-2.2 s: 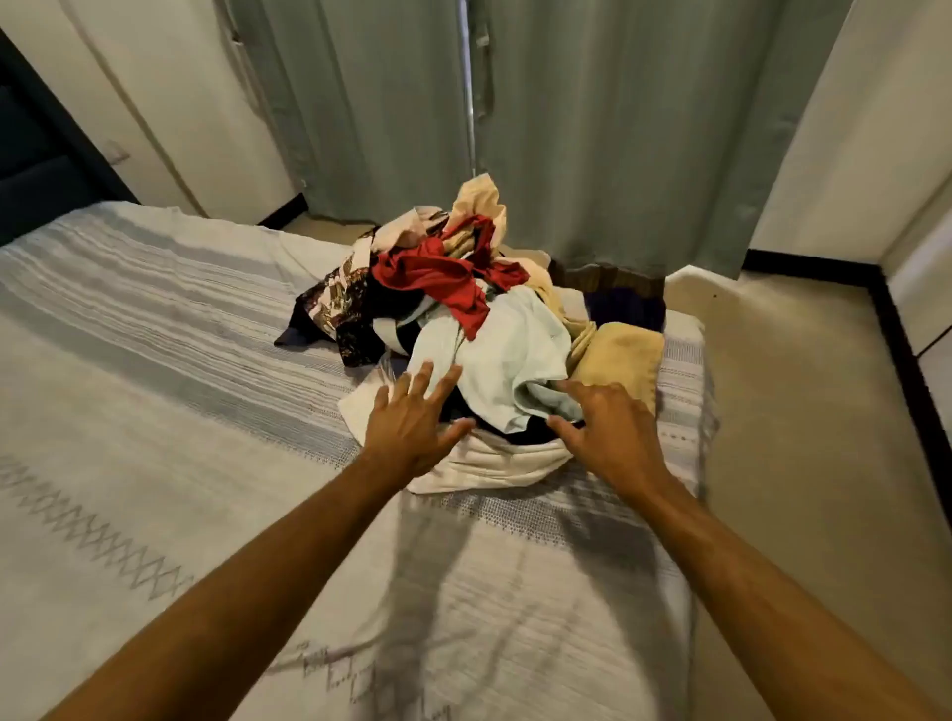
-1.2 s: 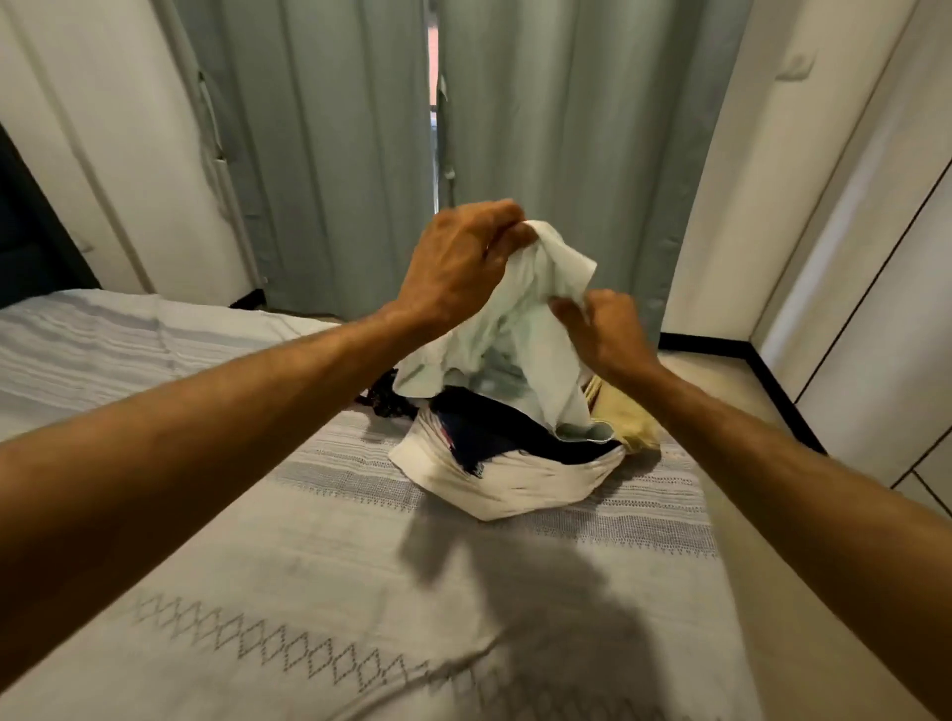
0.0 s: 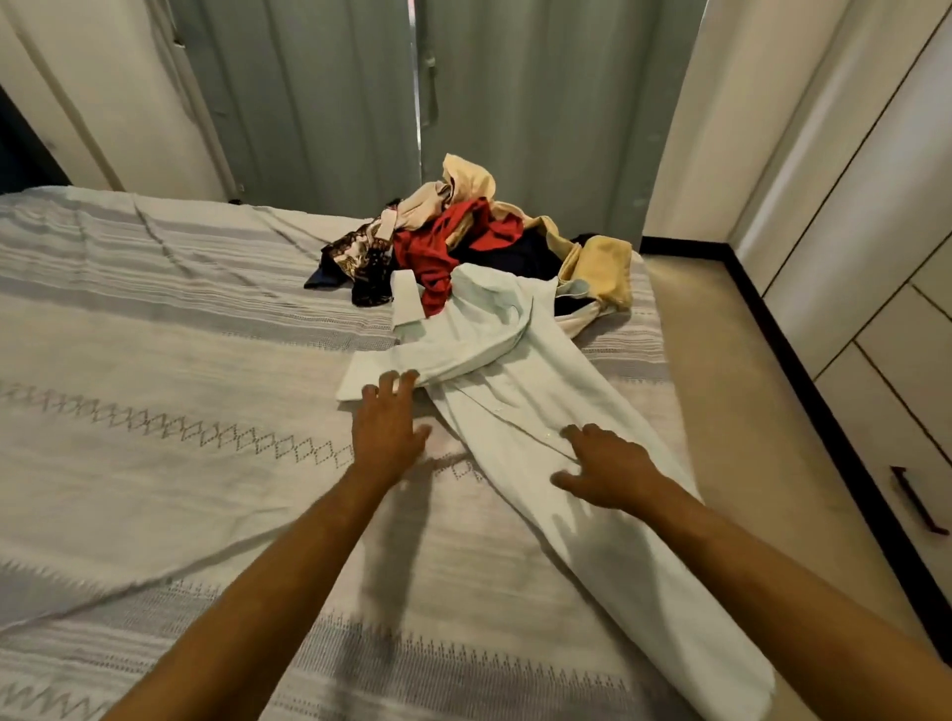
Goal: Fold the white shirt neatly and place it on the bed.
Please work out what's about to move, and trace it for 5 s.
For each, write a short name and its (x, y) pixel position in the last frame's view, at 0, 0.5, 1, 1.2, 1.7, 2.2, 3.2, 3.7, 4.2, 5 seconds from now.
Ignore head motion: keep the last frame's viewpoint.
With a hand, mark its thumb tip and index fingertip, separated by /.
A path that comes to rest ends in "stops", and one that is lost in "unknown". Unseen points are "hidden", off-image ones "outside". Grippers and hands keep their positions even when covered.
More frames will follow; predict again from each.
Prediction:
white long-sleeved shirt: (535, 409) (515, 394) (508, 554) (542, 580) (498, 551) (465, 501) (361, 345) (494, 716) (520, 635) (593, 366)
left hand: (431, 429)/(412, 380) (379, 375)/(381, 383) outside outside (397, 513)/(371, 535) (345, 364)/(352, 361) outside (142, 359)/(99, 329) (257, 293)/(270, 309) (244, 384)/(278, 386)
right hand: (553, 475)/(564, 430) (577, 432)/(576, 436) (540, 575)/(554, 585) (447, 533)/(508, 486) (471, 476)/(487, 450) (466, 405)/(482, 361) (583, 65)/outside outside (951, 338)/(841, 377) outside

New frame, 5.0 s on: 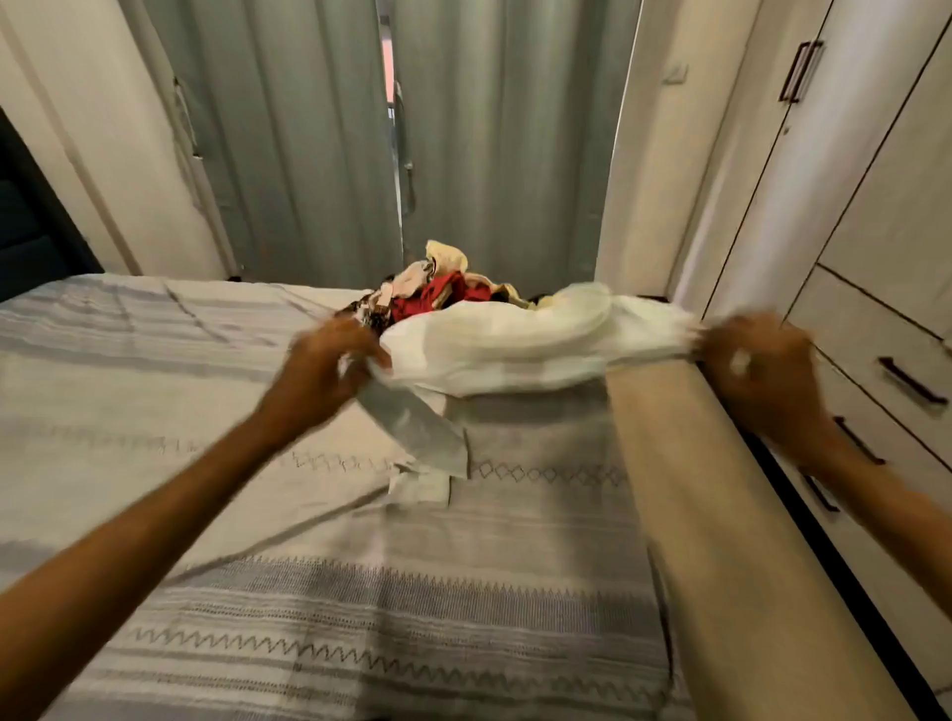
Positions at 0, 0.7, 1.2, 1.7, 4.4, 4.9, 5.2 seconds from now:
white long-sleeved shirt: (513, 349) (513, 512) (595, 343) (651, 31) (530, 157) (277, 523) (230, 579)
left hand: (361, 368)/(380, 365) (399, 618)/(402, 603) (415, 374)/(414, 381) outside (201, 134)/(239, 146) (35, 583)/(50, 587) (27, 640)/(37, 643)
right hand: (697, 343)/(691, 338) (677, 631)/(668, 614) (742, 297)/(751, 306) outside (497, 61)/(492, 71) (263, 381)/(266, 384) (250, 433)/(251, 436)

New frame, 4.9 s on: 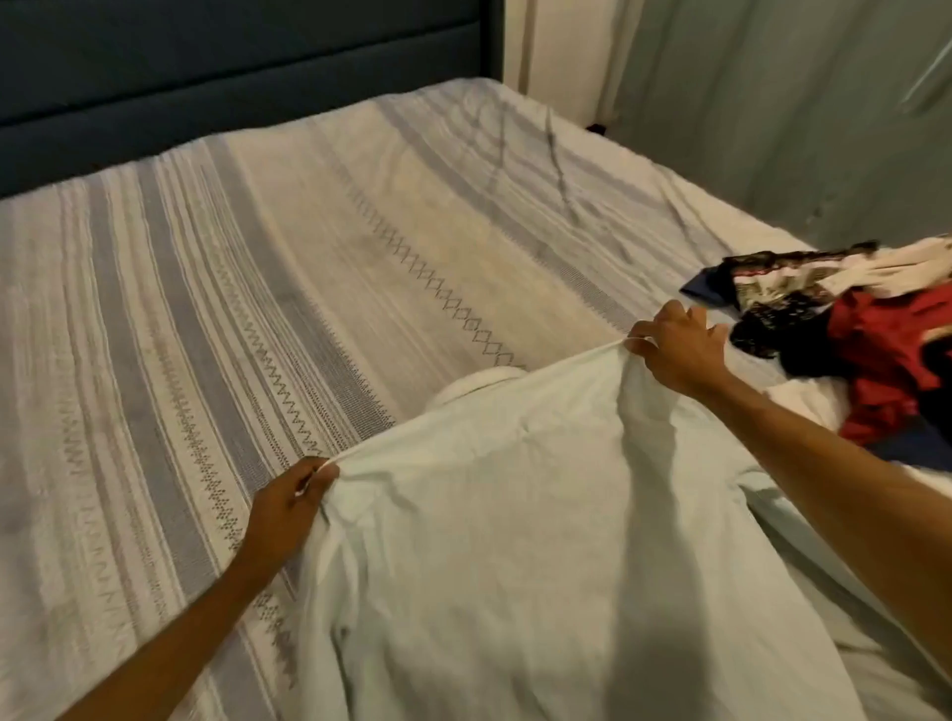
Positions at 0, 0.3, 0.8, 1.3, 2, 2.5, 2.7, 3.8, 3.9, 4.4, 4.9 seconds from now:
white long-sleeved shirt: (550, 572) (477, 550) (492, 632) outside outside outside outside outside outside outside outside
left hand: (332, 468)/(340, 474) (316, 471)/(321, 473) (318, 486)/(296, 479) outside outside outside outside outside outside outside outside
right hand: (621, 345)/(619, 346) (556, 372)/(555, 373) (634, 567)/(650, 528) outside outside outside outside outside outside outside outside

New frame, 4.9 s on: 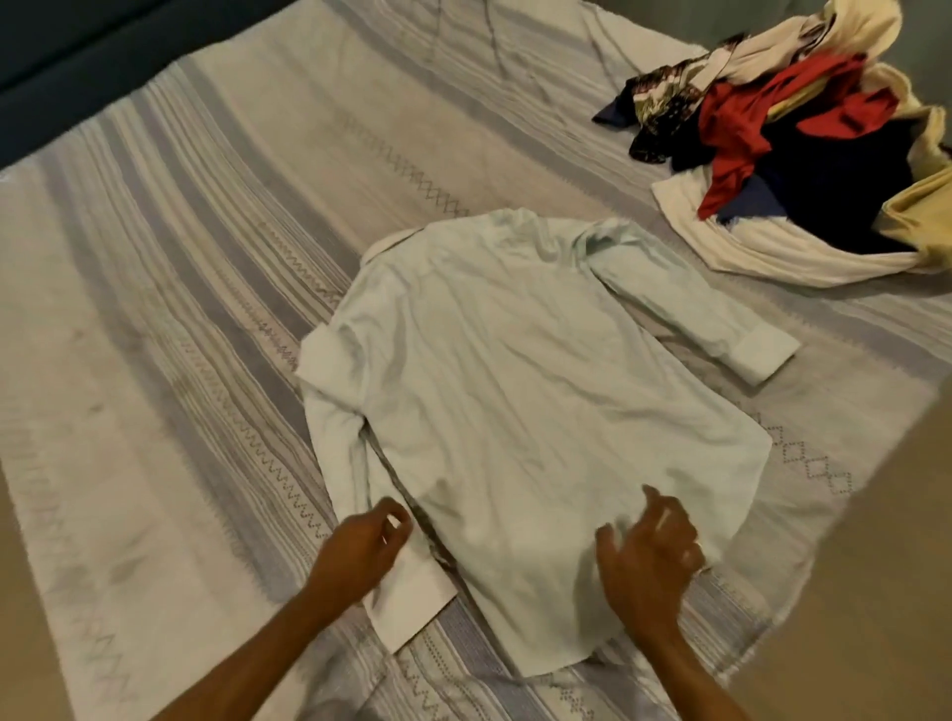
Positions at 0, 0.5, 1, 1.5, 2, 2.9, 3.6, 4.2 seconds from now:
white long-sleeved shirt: (535, 431) (521, 418) (485, 399) (496, 401) (507, 400) (503, 413) (514, 360) (539, 373)
left hand: (413, 521)/(406, 523) (315, 334)/(308, 352) (285, 336)/(282, 341) (283, 375)/(293, 382) (293, 390)/(289, 402) (306, 360)/(297, 371) (364, 257)/(367, 262) (383, 311)/(391, 276)
right hand: (607, 528)/(645, 498) (452, 610)/(466, 564) (478, 604)/(493, 611) (520, 659)/(534, 666) (488, 634)/(493, 639) (480, 638)/(489, 646) (617, 544)/(640, 542) (617, 505)/(629, 516)

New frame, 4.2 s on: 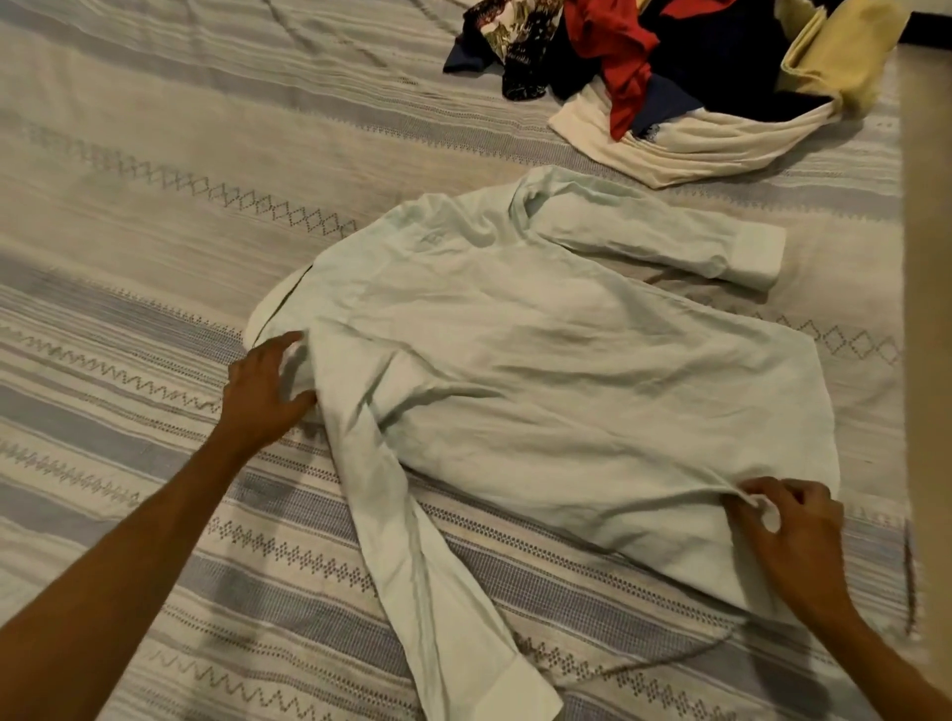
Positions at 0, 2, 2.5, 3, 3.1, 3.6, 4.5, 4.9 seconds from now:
white long-sleeved shirt: (550, 379) (543, 340) (546, 320) (512, 324) (517, 322) (562, 339) (595, 374) (577, 378)
left hand: (314, 395)/(298, 343) (418, 365)/(363, 332) (431, 307)/(399, 272) (438, 331)/(411, 289) (432, 340)/(404, 304) (360, 353)/(406, 365) (423, 395)/(414, 396) (425, 410)/(420, 408)
right hand: (736, 493)/(740, 495) outside/(608, 5) outside/(598, 18) outside outside (702, 427)/(706, 424) (795, 502)/(786, 510) (833, 553)/(825, 558)

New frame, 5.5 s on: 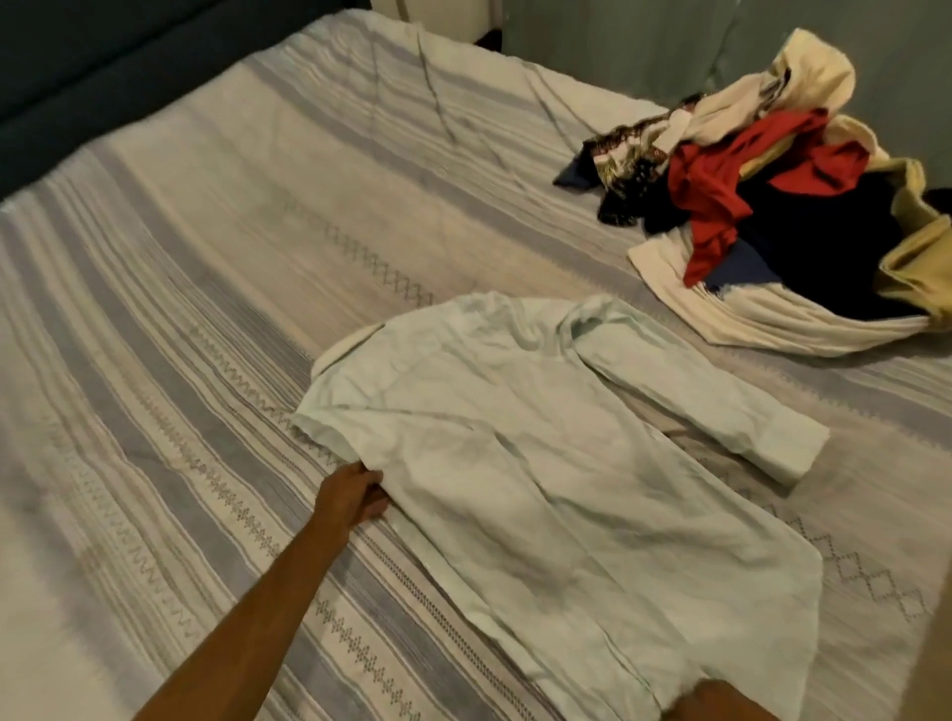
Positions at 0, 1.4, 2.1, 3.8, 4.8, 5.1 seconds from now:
white long-sleeved shirt: (558, 498) (569, 484) (517, 509) (417, 465) (470, 469) (459, 466)
left hand: (378, 478)/(373, 469) (551, 351)/(560, 340) (445, 439)/(457, 427) (441, 520)/(456, 484) (407, 327)/(407, 343) (366, 336)/(369, 342)
right hand: (646, 679)/(629, 632) (797, 551)/(810, 547) (736, 695)/(710, 669) (400, 443)/(399, 430) (540, 422)/(541, 431) (541, 414)/(540, 420)

